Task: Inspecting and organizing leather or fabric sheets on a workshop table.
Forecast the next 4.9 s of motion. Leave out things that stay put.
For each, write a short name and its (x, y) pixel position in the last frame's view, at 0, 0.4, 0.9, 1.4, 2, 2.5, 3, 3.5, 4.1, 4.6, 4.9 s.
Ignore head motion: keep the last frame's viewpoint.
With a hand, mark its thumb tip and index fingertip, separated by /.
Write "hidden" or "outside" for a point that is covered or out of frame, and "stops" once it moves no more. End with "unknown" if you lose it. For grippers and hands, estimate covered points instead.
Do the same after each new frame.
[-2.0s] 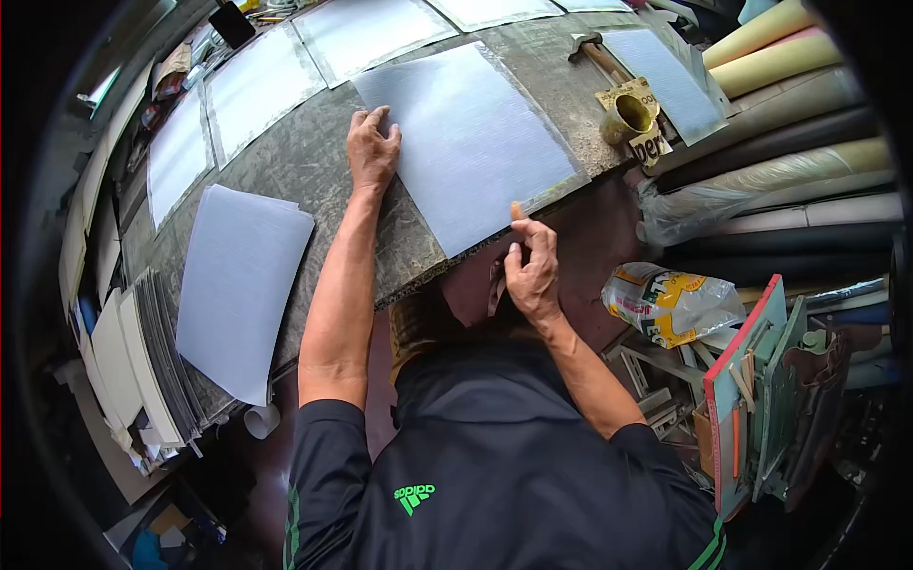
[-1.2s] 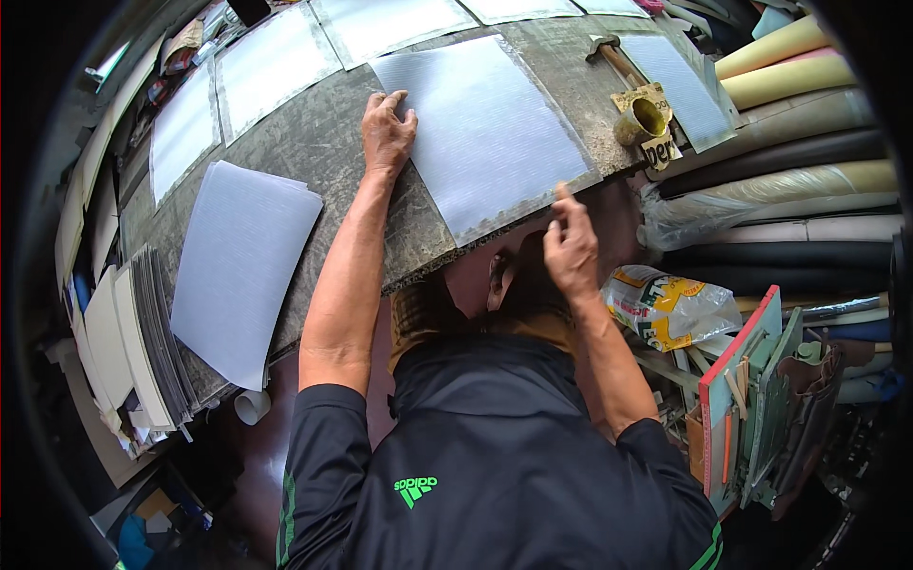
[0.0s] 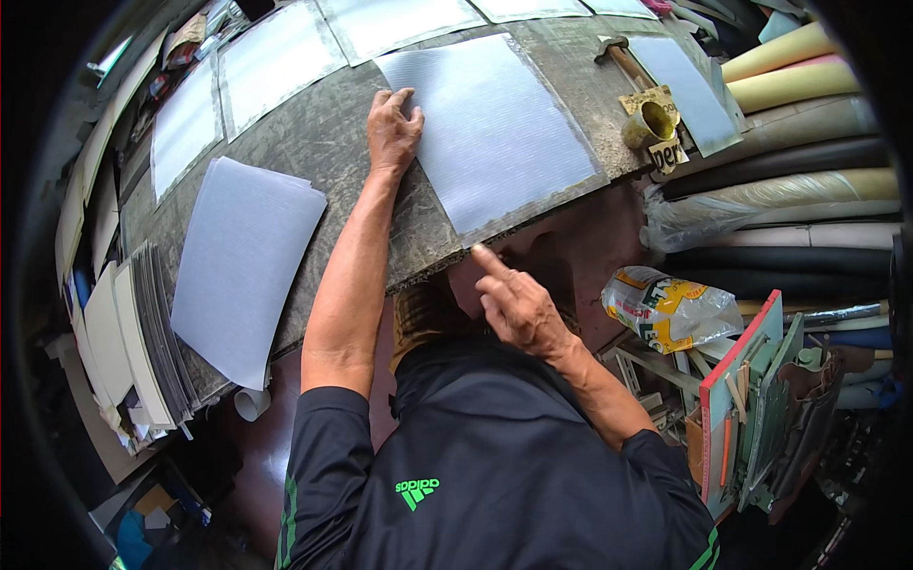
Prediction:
pale blue-grey leather sheet with dark purple reverse: (489, 131) (491, 130) (488, 129) (491, 131) (497, 113) (539, 69) (486, 19) (480, 135) (490, 139) (488, 145) (487, 147)
left hand: (416, 108)/(408, 89) (413, 108)/(408, 89) (413, 108)/(408, 90) (417, 106)/(412, 89) (461, 140)/(445, 112) outside (365, 56)/(357, 42) (437, 211)/(424, 190) (439, 217)/(426, 194) (427, 209)/(417, 185) (402, 163)/(388, 144)
right hand: (502, 285)/(498, 276) (551, 249)/(549, 241) (558, 226)/(569, 225) (515, 260)/(522, 259) (478, 197)/(490, 178) (668, 56)/(665, 48) (618, 38)/(619, 31) (597, 167)/(593, 154) (668, 171)/(675, 143) (624, 146)/(650, 86) (653, 152)/(680, 96)

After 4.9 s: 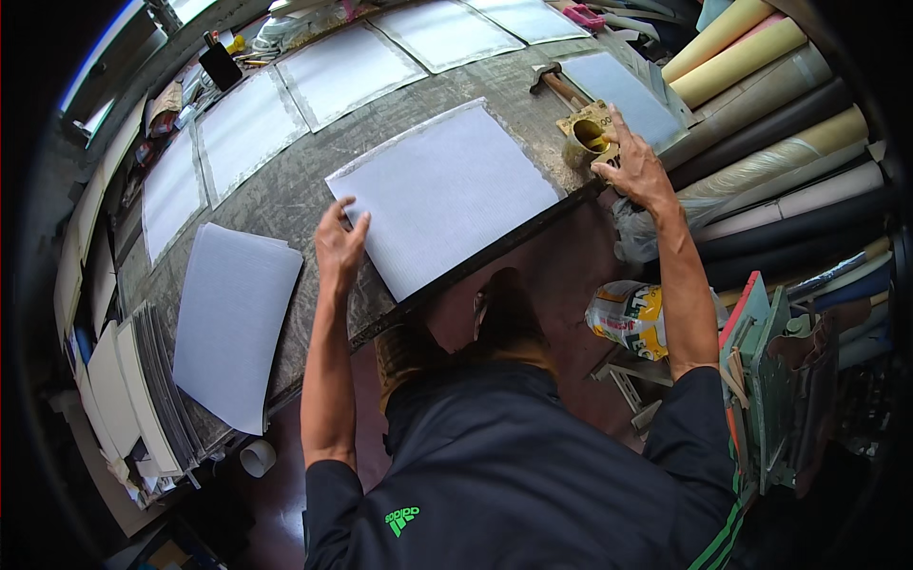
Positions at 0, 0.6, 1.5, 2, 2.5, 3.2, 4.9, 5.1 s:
right hand: (596, 167)/(613, 108) (569, 208)/(574, 197) (458, 296)/(448, 277) (483, 273)/(481, 255) (539, 231)/(539, 217) (570, 217)/(564, 204) (579, 167)/(596, 106) (595, 161)/(623, 100)

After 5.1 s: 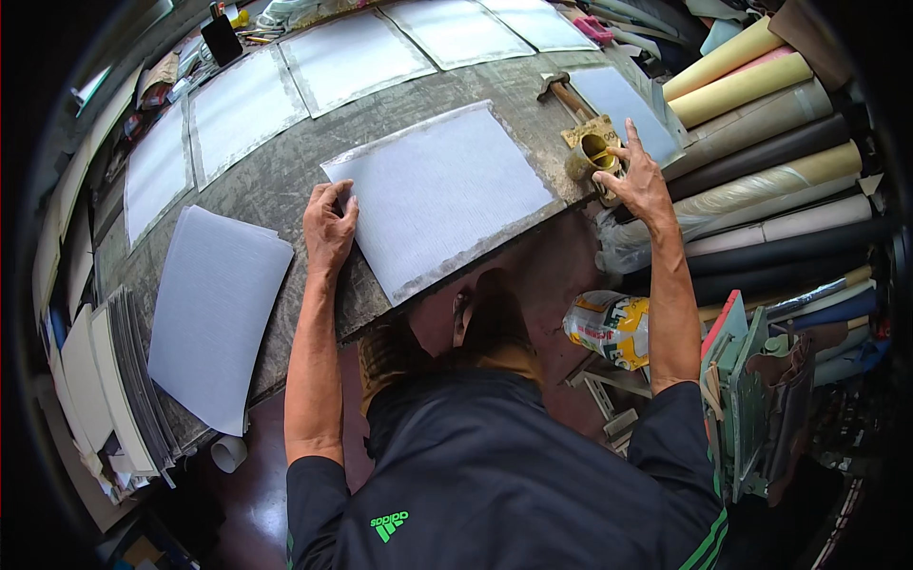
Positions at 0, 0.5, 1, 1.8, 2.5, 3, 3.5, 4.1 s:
pale blue-grey leather sheet with dark purple reverse: (438, 195) (439, 196) (442, 193) (439, 193) (443, 187) (469, 155) (501, 55) outside
left hand: (352, 198)/(348, 182) (353, 196)/(350, 179) (358, 195)/(356, 178) (342, 197)/(352, 177) (346, 195)/(355, 173) (388, 118)/(391, 120) outside (385, 17)/outside
right hand: (597, 174)/(631, 117) (496, 261)/(502, 245) (419, 317)/(406, 303) (427, 326)/(424, 317) (416, 342)/(414, 330) (457, 203)/(464, 186) outside outside

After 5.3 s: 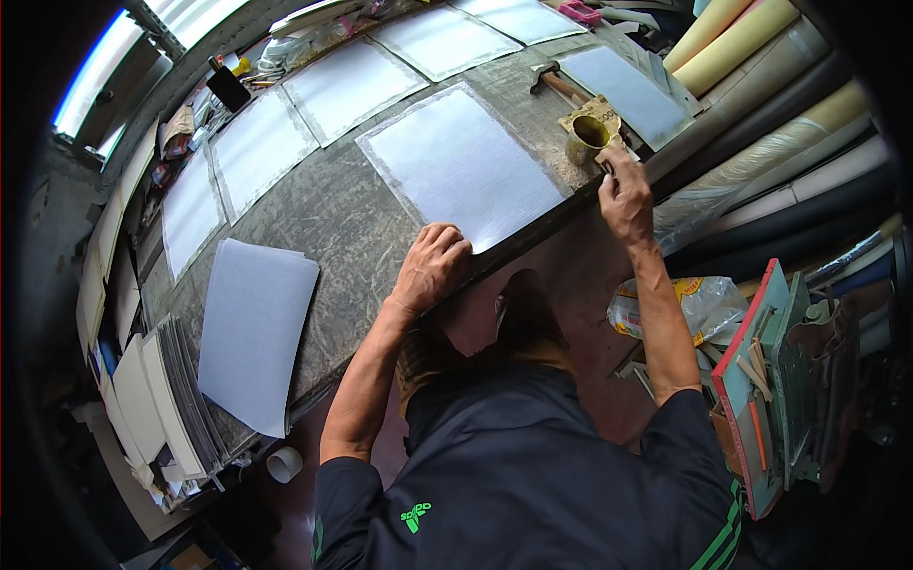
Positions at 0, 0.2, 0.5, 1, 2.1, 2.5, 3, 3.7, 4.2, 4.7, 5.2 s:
left hand: (464, 261)/(468, 249) (465, 264)/(466, 252) (460, 261)/(461, 242) (448, 265)/(455, 239) (451, 258)/(457, 245) (446, 268)/(454, 247) (382, 224)/(391, 205) (378, 225)/(378, 205) (400, 262)/(396, 246) (396, 241)/(399, 237) (418, 230)/(416, 231)
right hand: (602, 180)/(598, 154) (593, 165)/(606, 119) (577, 159)/(590, 98) (584, 160)/(599, 90) (551, 225)/(558, 206) (488, 287)/(478, 268) (536, 242)/(532, 227) (471, 295)/(464, 285) (546, 238)/(537, 223) (538, 238)/(533, 229) (549, 233)/(538, 212)

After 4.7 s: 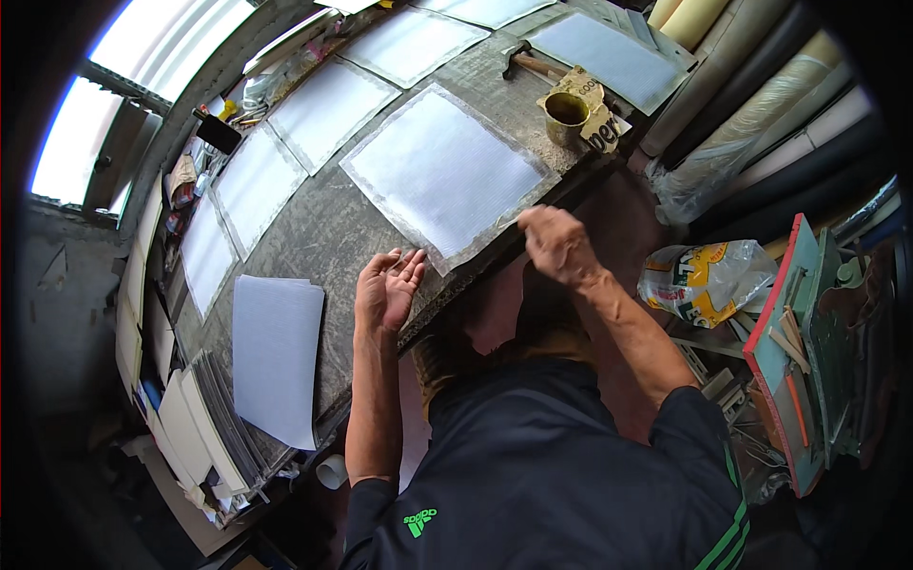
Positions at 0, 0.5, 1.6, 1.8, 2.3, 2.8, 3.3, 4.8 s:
pale blue-grey leather sheet with dark purple reverse: (445, 174) (438, 173) (401, 136) (280, 149) (148, 260) (159, 310) (184, 318) (178, 321)
left hand: (391, 255)/(397, 249) (413, 240)/(413, 240) (320, 183)/(320, 172) (211, 224)/(217, 210) (123, 288)/(127, 285) (167, 344)/(167, 339) (192, 357)/(190, 351) (352, 374)/(309, 352)
right hand: (533, 229)/(526, 221) (547, 221)/(532, 201) (509, 26)/(477, 13) (340, 10)/outside (128, 207)/(125, 200) (182, 299)/(180, 298) (219, 321)/(216, 318) (346, 314)/(339, 286)

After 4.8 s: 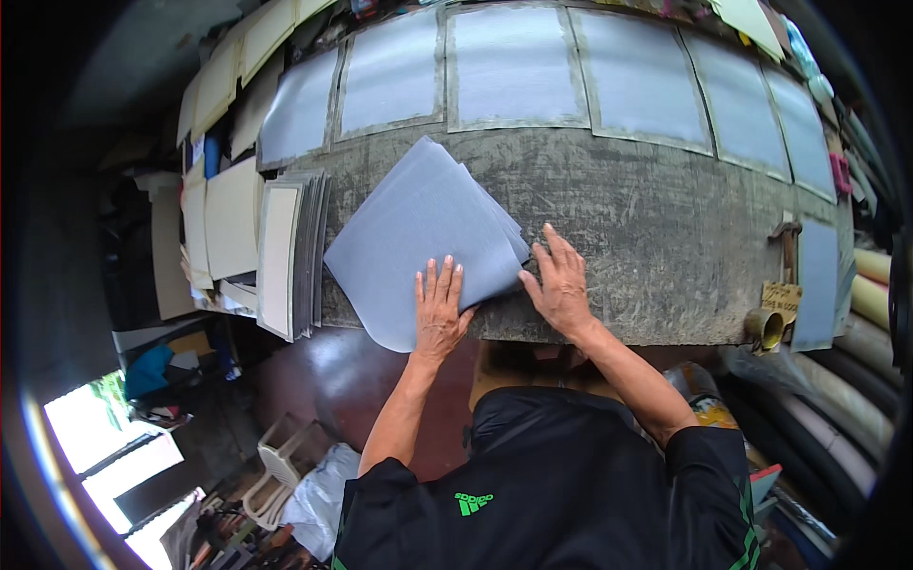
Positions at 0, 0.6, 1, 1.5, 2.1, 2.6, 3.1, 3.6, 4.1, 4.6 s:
pale blue-grey leather sheet: (424, 242) (525, 233) (661, 250) (655, 253) (655, 273) (651, 257) stops
left hand: (477, 308)/(456, 265) (497, 294)/(506, 265) (589, 301)/(604, 295) (589, 323)/(601, 313) (593, 301)/(597, 288) (591, 193)/(585, 171) (595, 187)/(593, 173) stops
right hand: (524, 275)/(537, 247) (613, 251)/(627, 255) (713, 298)/(725, 299) (719, 303)/(728, 307) (765, 338)/(799, 335) (750, 319)/(801, 287) (753, 346)/(785, 333) (714, 344)/(724, 337) (693, 343)/(705, 336) (626, 349)/(629, 343)

